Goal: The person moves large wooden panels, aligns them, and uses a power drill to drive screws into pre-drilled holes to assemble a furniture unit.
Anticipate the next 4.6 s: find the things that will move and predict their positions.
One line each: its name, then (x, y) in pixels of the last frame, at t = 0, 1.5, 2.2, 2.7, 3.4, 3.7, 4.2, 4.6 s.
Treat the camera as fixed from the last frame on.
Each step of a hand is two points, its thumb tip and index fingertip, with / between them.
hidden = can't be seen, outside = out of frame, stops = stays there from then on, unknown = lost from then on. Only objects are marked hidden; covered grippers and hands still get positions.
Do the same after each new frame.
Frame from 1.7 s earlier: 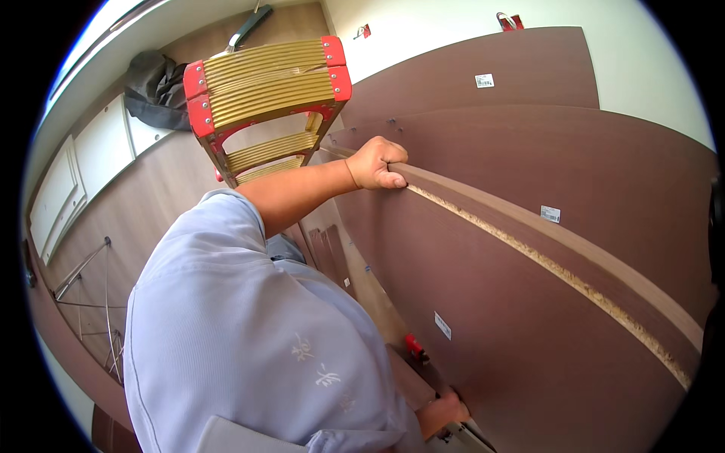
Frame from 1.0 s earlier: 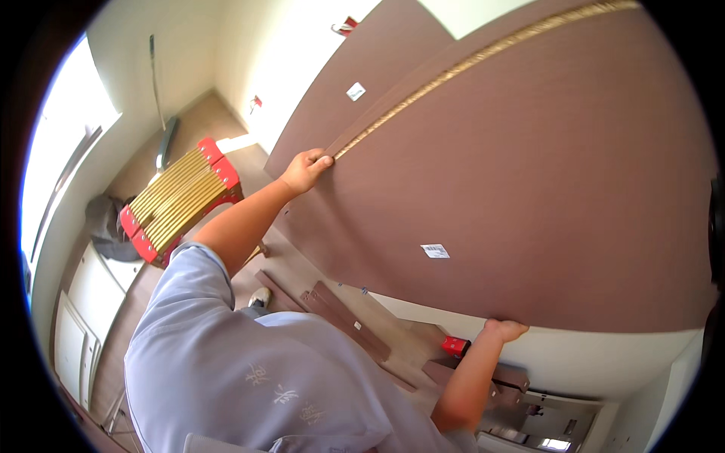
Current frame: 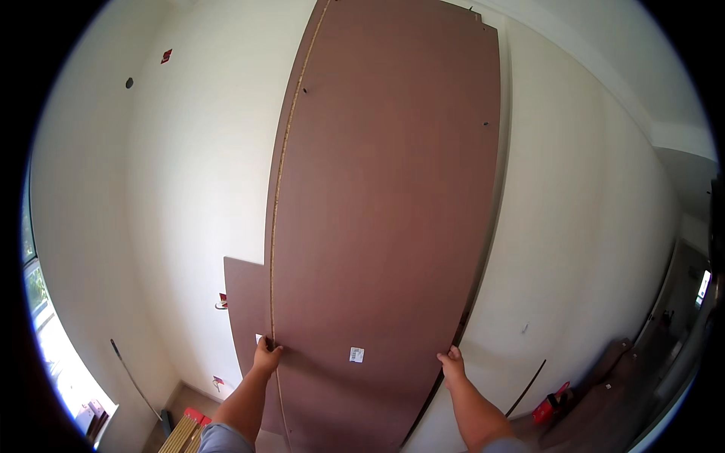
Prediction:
large brown wooden panel: (379, 221) (433, 404) hidden hidden hidden hidden hidden hidden
left hand: (283, 348)/(267, 337) outside unknown

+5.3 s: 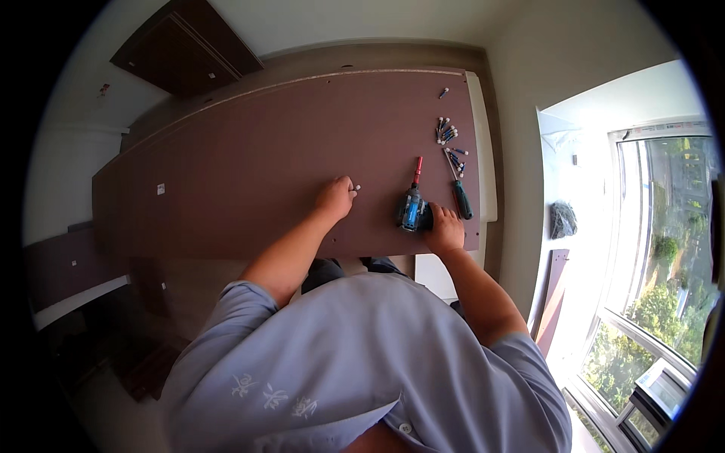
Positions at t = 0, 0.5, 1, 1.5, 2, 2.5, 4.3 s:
blue and black cordless drill: (413, 211) (396, 249) (384, 253) (364, 251) (363, 240) (361, 244) (344, 58)
pair of white-tipped screws: (356, 189) (325, 223) (327, 237) hidden hidden hidden hidden
left hand: (354, 194)/(350, 192) (328, 212)/(329, 210) (334, 225)/(339, 224) (295, 251)/(302, 240) (276, 265)/(281, 257) (291, 260)/(298, 254) (264, 253)/(248, 218)
right hand: (428, 231)/(432, 206) (399, 270)/(396, 255) (389, 274)/(385, 252) (369, 272)/(380, 257) (367, 262)/(379, 252) (372, 266)/(378, 256) (352, 79)/(357, 75)

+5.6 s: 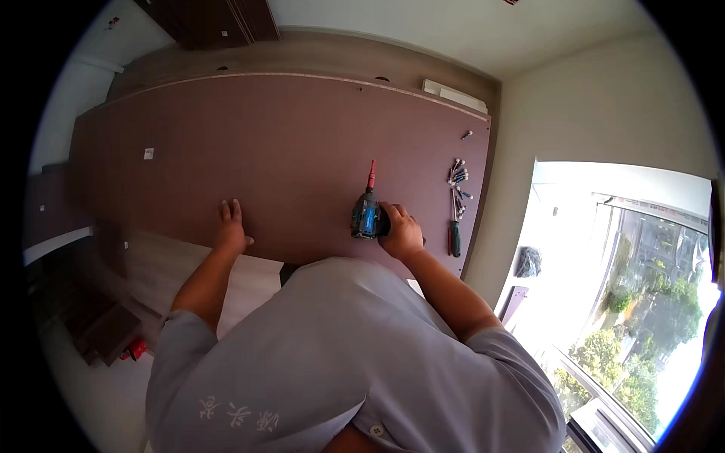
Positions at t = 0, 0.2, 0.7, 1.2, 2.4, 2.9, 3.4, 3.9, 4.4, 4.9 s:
blue and black cordless drill: (368, 217) (369, 232) (373, 239) (373, 239) (373, 239) (373, 239) (373, 239) (373, 239) (363, 231) (443, 255)
green-handled screwdriver: (454, 230) (454, 230) (453, 228) (402, 203) stops
handful of white-tipped screws: (461, 200) (461, 200) (461, 200) (461, 200) (445, 204) (376, 230) (346, 236) (361, 225) (336, 225) (358, 225)
left hand: (252, 238)/(234, 201) (290, 231)/(272, 194) (295, 230)/(279, 191) (297, 231)/(280, 192) (316, 223)/(298, 196) (361, 207)/(370, 221) (338, 221)/(347, 228) (349, 203)/(368, 214) (333, 214)/(341, 209) (364, 219)/(372, 214)
right hand: (384, 232)/(383, 203) (383, 243)/(377, 221) (447, 241)/(463, 232) (401, 226)/(411, 213) (446, 204)/(447, 199) (391, 229)/(394, 213) (420, 210)/(424, 205) (387, 226)/(387, 208) (378, 246)/(377, 215) (440, 282)/(428, 254)

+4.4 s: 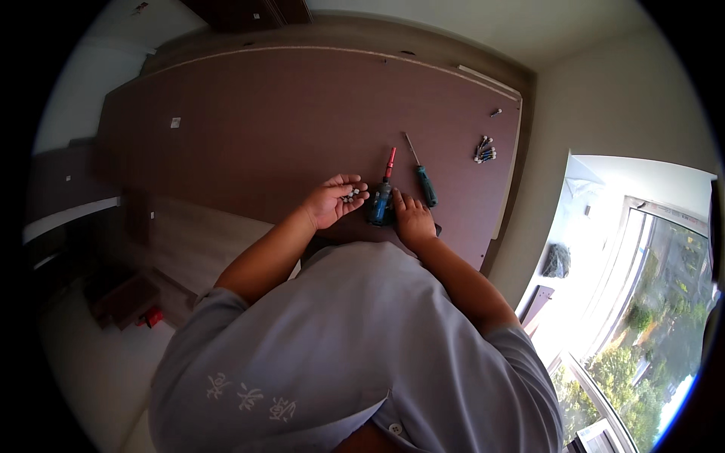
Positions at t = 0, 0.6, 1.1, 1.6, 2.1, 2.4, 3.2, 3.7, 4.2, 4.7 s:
blue and black cordless drill: (382, 205) (462, 231) (470, 261) (468, 278) (474, 283) (505, 293) (500, 282) (497, 275) (482, 249) (522, 181)
handful of white-tipped screws: (352, 195) (375, 196) (403, 207) (414, 226) (408, 216) hidden hidden (385, 207) (407, 211) (351, 172)
left hand: (351, 184)/(359, 179) (382, 191)/(392, 187) (405, 214)/(413, 212) (415, 234)/(422, 231) (411, 219)/(415, 221) (346, 166)/(348, 175) (342, 166)/(345, 173) (392, 198)/(396, 197) (411, 221)/(418, 213) (352, 158)/(356, 159)
right hand: (398, 223)/(398, 190) (457, 262)/(447, 231) (463, 286)/(458, 257) (458, 301)/(457, 279) (465, 303)/(467, 294) (494, 308)/(492, 301) (492, 299)/(495, 294) (488, 297)/(485, 279) (476, 275)/(468, 253) (516, 193)/(507, 178)

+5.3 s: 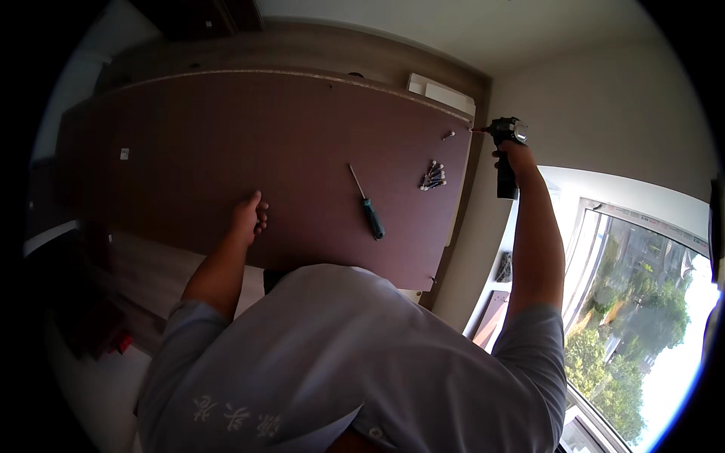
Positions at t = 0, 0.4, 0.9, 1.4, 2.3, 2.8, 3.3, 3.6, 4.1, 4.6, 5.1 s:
blue and black cordless drill: (506, 136) (504, 129) (499, 119) (508, 131) (504, 128) (431, 254) (332, 249) (329, 243) (338, 252) stops
small bunch of white-tipped screws: (433, 176) (433, 176) (433, 176) (433, 176) (433, 176) (433, 176) (433, 176) (433, 176) (433, 176) (414, 198) (438, 179)
right hand: (500, 146)/(497, 145) (496, 141)/(494, 139) (495, 131)/(495, 130) (501, 138)/(499, 137) (498, 139)/(497, 137) (421, 266)/(438, 243) (349, 255)/(342, 234) (357, 243)/(355, 226) (439, 194)/(441, 188) (420, 193)/(424, 189) (442, 184)/(445, 179)

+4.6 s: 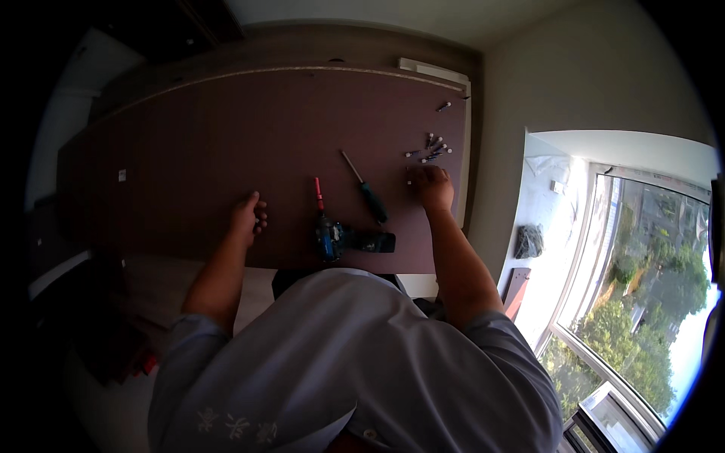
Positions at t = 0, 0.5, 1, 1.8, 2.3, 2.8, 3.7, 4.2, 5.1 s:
small bunch of white-tipped screws: (416, 178) (439, 155) (445, 152) (370, 246) (375, 236) (360, 237) hidden hidden hidden
left hand: (256, 193)/(263, 206) (256, 194)/(263, 207) (256, 192)/(262, 206) (355, 219)/(362, 222) (339, 213)/(345, 220) (349, 220)/(353, 222) (360, 231)/(358, 221) (367, 240)/(359, 225) (366, 239)/(358, 225)
right hand: (422, 173)/(426, 168) (444, 160)/(447, 156) (444, 157)/(449, 154) (367, 244)/(367, 235) (375, 237)/(371, 225) (366, 236)/(363, 226) (369, 228)/(380, 240) (377, 213)/(379, 247) (380, 223)/(375, 244)

